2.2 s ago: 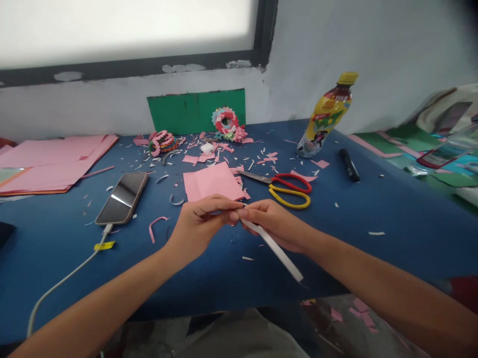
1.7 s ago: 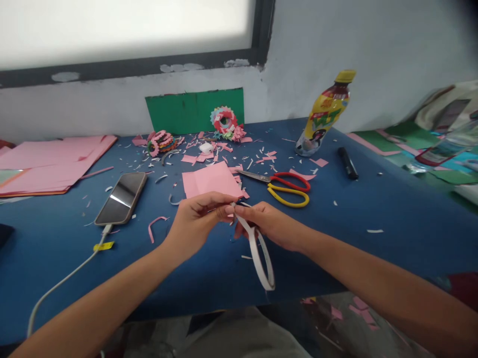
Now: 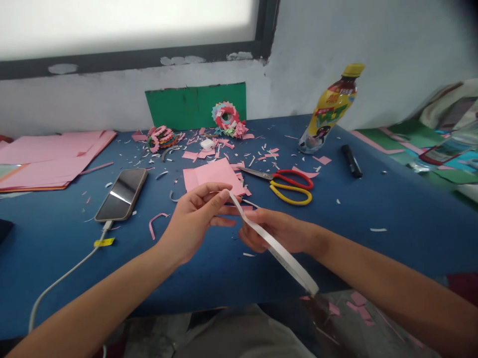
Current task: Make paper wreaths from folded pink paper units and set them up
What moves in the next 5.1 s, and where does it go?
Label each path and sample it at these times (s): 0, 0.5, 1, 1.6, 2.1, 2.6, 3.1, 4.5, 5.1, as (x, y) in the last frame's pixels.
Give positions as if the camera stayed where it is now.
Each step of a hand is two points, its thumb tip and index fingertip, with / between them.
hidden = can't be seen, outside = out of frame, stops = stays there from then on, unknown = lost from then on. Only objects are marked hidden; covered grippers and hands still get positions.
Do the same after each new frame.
white double-sided tape roll: (284, 258) (288, 256) (284, 254) (280, 270) (283, 270) (277, 268) (276, 263) (260, 251) (264, 259)
left hand: (231, 192)/(232, 189) (236, 198)/(238, 189) (245, 210)/(238, 187) (244, 217)/(243, 191) (243, 216)/(243, 190) (239, 209)/(241, 189) (242, 209)/(241, 190) (236, 201)/(236, 184) (242, 216)/(242, 180)
right hand: (242, 214)/(261, 239) (243, 213)/(262, 238) (241, 210)/(258, 234) (252, 232)/(258, 249) (255, 231)/(264, 245) (247, 233)/(259, 245) (245, 233)/(261, 243) (238, 230)/(234, 228) (242, 233)/(240, 238)

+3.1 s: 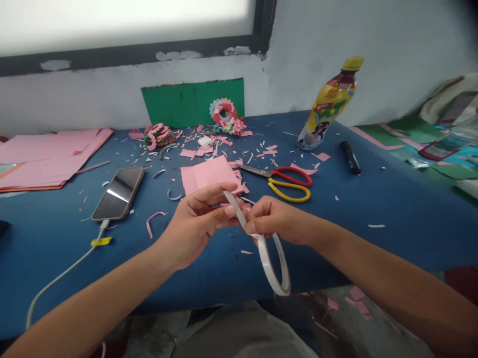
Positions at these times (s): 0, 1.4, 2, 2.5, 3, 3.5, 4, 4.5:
white double-sided tape roll: (273, 261) (256, 248) (260, 256) (256, 248) (239, 233) (221, 211) (222, 219) (219, 217)
scissors with red and yellow handles: (279, 180) (279, 180) (279, 180) (279, 180) (280, 178) (273, 169) (276, 182) (292, 193)
left hand: (237, 206)/(237, 187) (232, 198)/(231, 181) (237, 213)/(237, 177) (236, 215)/(238, 176) (227, 203)/(233, 201) (207, 176)/(214, 161) (217, 184)/(220, 176) (213, 185)/(213, 180)
right hand: (242, 231)/(258, 240) (234, 227)/(230, 226) (238, 230)/(237, 236) (237, 213)/(239, 224) (287, 188)/(289, 182) (276, 175)/(274, 160) (268, 187)/(267, 184) (288, 204)/(279, 197)

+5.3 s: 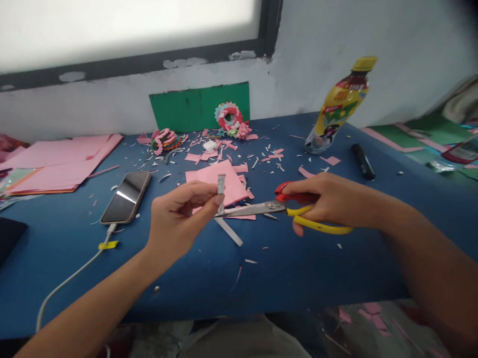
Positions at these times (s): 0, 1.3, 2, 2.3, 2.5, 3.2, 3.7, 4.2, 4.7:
white double-sided tape roll: (229, 231) (224, 220) (224, 217) (226, 210) (229, 208) (263, 200) (250, 219) (256, 231) (262, 219)
scissors with red and yellow handles: (291, 210) (289, 205) (290, 204) (290, 197) (291, 180) (296, 180) stops
left hand: (221, 198)/(221, 197) (211, 185)/(208, 176) (199, 197)/(201, 204) (239, 225)/(229, 238) (236, 215)/(229, 232) (244, 195)/(246, 209) (230, 202)/(229, 184) (227, 196)/(227, 184) (229, 197)/(225, 189)
right hand: (289, 218)/(284, 215) (287, 214)/(281, 209) (290, 213)/(282, 209) (285, 204)/(286, 202) (284, 185)/(294, 185) (257, 176)/(250, 171) (240, 204)/(242, 202) (244, 210)/(240, 209) (250, 207)/(244, 207)

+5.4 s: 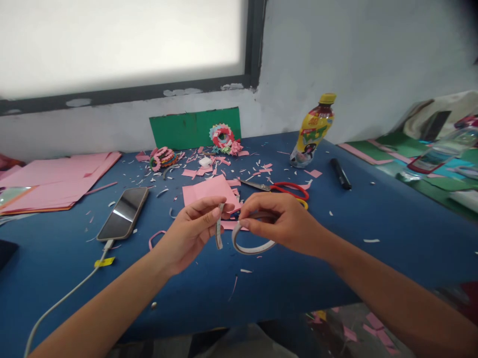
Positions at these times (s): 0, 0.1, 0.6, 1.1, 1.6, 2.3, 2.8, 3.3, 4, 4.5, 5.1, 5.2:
white double-sided tape roll: (255, 234) (254, 234) (248, 228) (243, 225) (241, 236) (234, 248) (238, 254) (244, 239) (240, 228) (237, 226) stops
left hand: (223, 210)/(224, 200) (226, 214)/(224, 203) (233, 226)/(229, 214) (233, 226)/(232, 217) (231, 221)/(232, 217) (219, 208)/(215, 206) (224, 214)/(217, 211) (220, 205)/(219, 200) (223, 219)/(221, 214) (222, 223)/(224, 219) stops
right hand: (243, 224)/(241, 224) (243, 223)/(241, 222) (241, 222)/(241, 223) (245, 224)/(239, 230) (232, 233)/(233, 224) (229, 220)/(227, 218) (227, 228)/(226, 225) (229, 217)/(228, 215) (235, 225)/(229, 223) (239, 229)/(229, 229) stops

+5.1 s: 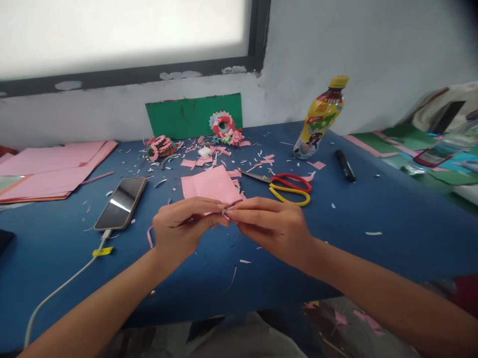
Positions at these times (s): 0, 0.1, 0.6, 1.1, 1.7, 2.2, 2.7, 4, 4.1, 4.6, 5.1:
white double-sided tape roll: (236, 217) (236, 217) (236, 216) (238, 220) (244, 223) (246, 230) (245, 234) (240, 224) (241, 224) (241, 217) (237, 221)
left hand: (223, 216)/(226, 212) (224, 216)/(226, 212) (226, 216)/(228, 212) (224, 215)/(235, 208) (221, 206)/(227, 200) (222, 201)/(222, 195) (220, 195)/(219, 190) (213, 189)/(213, 185) (211, 187)/(211, 184) (208, 184)/(208, 185) (222, 229)/(228, 220)
right hand: (239, 222)/(225, 220) (239, 222)/(225, 220) (240, 222)/(225, 222) (239, 222)/(226, 220) (236, 217)/(226, 211) (235, 219)/(225, 212) (235, 219)/(221, 211) (237, 226)/(219, 214) (234, 226)/(219, 212) (236, 218)/(224, 212) (241, 222)/(227, 219)

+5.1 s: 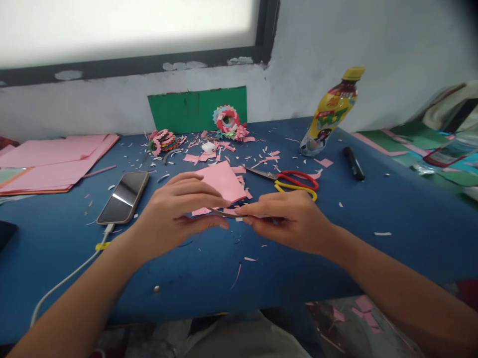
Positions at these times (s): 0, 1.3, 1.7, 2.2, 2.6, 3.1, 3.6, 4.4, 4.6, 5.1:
white double-sided tape roll: (245, 218) (248, 241) (226, 247) (226, 243) (212, 224) (219, 225) (216, 230) stops
scissors with red and yellow handles: (285, 182) (285, 182) (285, 182) (282, 178) (284, 183) (287, 193) (282, 195) (277, 197) stops
left hand: (229, 226)/(236, 217) (234, 232)/(231, 225) (238, 210)/(232, 208) (229, 200)/(222, 207) (213, 184)/(207, 201) (213, 182)/(203, 202) (214, 183)/(204, 202) (217, 187)/(211, 204) (216, 185)/(210, 203) (213, 179)/(215, 194)
right hand: (249, 219)/(234, 215) (243, 256)/(243, 237) (284, 191)/(292, 185) (291, 183)/(291, 177) unknown

